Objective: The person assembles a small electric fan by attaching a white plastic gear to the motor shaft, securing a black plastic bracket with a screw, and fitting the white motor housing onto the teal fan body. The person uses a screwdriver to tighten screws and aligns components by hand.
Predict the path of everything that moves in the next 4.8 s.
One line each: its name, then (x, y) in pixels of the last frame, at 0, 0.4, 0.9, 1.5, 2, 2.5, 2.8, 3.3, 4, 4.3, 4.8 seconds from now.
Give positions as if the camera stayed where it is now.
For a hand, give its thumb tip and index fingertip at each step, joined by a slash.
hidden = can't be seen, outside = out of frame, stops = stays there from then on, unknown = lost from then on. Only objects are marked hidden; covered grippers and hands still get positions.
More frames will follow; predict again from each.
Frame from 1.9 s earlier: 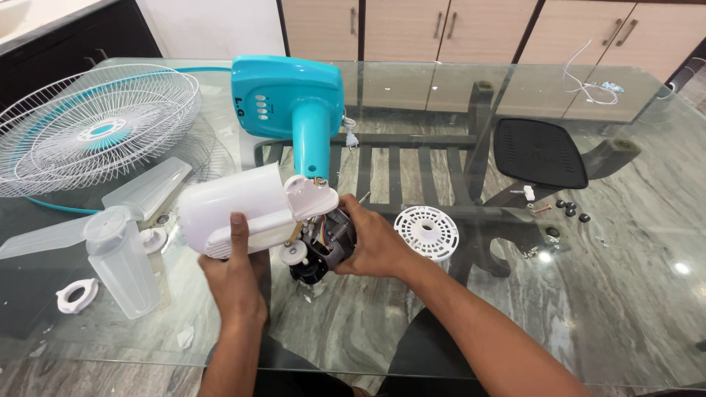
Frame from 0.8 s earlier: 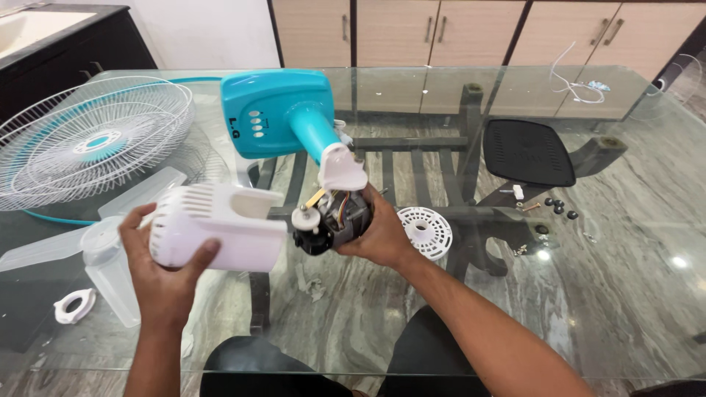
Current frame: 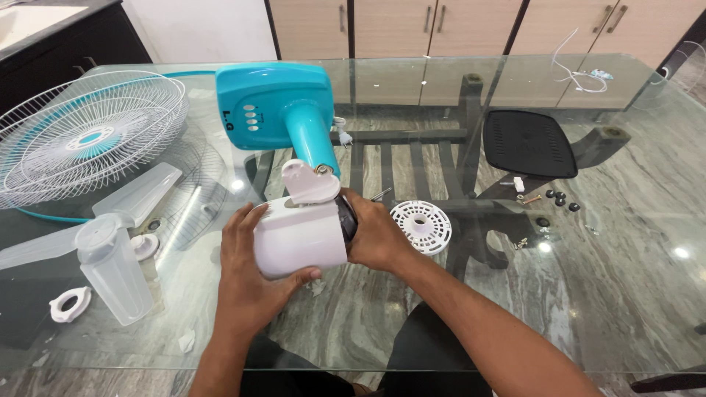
white plastic motor housing: (300, 238) (301, 236) (302, 239) (305, 242) (302, 245) (305, 245) (305, 246) (303, 242) (311, 228) (319, 231) (314, 237)
teal fan base with neck: (280, 112) (280, 112) (280, 112) (280, 112) (280, 112) (280, 112) (280, 112) (280, 112) (280, 112) (292, 105) (397, 12)
yellow-handled screwdriver: (378, 196) (381, 200) (385, 204) (389, 209) (389, 208) (392, 211) (391, 210) (385, 211) (378, 197) (352, 193) (384, 166)
left hand: (316, 272)/(253, 209) (322, 268)/(263, 207) (322, 273)/(265, 209) (317, 270)/(264, 213) (297, 212)/(290, 187) (297, 204)/(302, 158) (300, 205)/(305, 162) (309, 218)/(280, 160) (331, 227)/(284, 171) (320, 203)/(301, 194) (313, 210)/(288, 211)
right hand: (333, 253)/(335, 192) (332, 251)/(332, 194) (361, 213)/(368, 183) (366, 220)/(370, 225) (365, 216)/(368, 223) (367, 218)/(372, 223) (367, 218)/(372, 223) (360, 222)/(367, 226) (340, 146)/(343, 183) (308, 143)/(312, 165) (353, 108)/(360, 109)

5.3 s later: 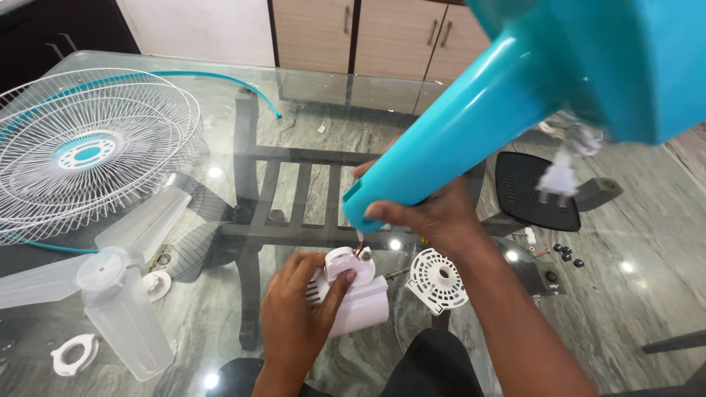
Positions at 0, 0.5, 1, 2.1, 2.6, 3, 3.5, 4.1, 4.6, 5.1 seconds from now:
white plastic motor housing: (352, 303) (352, 304) (353, 306) (350, 304) (347, 303) (337, 298) (326, 279) (326, 287) (328, 294) (325, 294)
teal fan base with neck: (552, 72) (361, 86) (304, 100) (360, 75) (474, 80) (385, 119) (356, 128) stops
yellow-handled screwdriver: (425, 239) hidden hidden (402, 252) (402, 235) (378, 225) (370, 222) (393, 248) (391, 258) (393, 262)
left hand: (350, 275)/(328, 266) (351, 275)/(331, 261) (352, 278)/(332, 267) (349, 274)/(330, 260) (346, 272)/(328, 259) (335, 257)/(327, 245) (332, 228)/(323, 232) (331, 234)/(322, 230) (328, 238)/(319, 221) (335, 237)/(326, 225)
right hand: (369, 211)/(383, 159) (338, 254)/(328, 207) (333, 265)/(316, 213) (341, 231)/(339, 196) (365, 180)/(373, 162) (346, 170)/(343, 180) (331, 180)/(341, 193) (360, 268)/(354, 226) (356, 293)/(354, 221) (355, 283)/(356, 223)

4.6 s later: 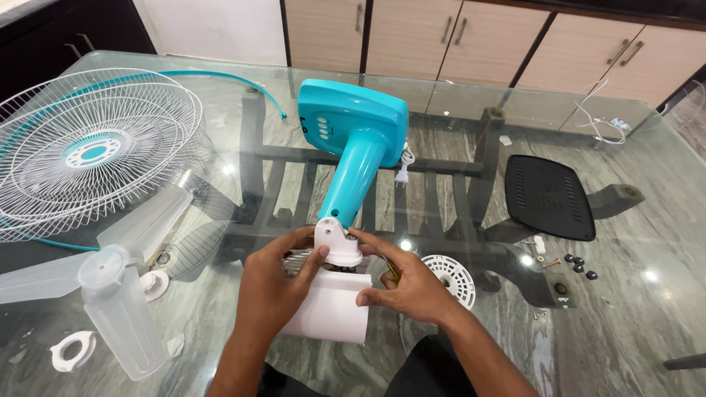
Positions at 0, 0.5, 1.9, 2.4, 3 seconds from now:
white plastic motor housing: (327, 304) (324, 305) (312, 296) (312, 277) (295, 257)
yellow-handled screwdriver: (392, 269) (393, 273) (415, 261) (391, 267) (401, 331)
left hand: (326, 248)/(317, 230) (333, 247)/(324, 234) (289, 356)/(236, 286) (332, 355)/(248, 275) (270, 304)/(255, 247)
right hand: (354, 305)/(354, 230) (353, 295)/(356, 231) (392, 247)/(378, 231) (358, 252)/(357, 239) (350, 282)/(347, 286)

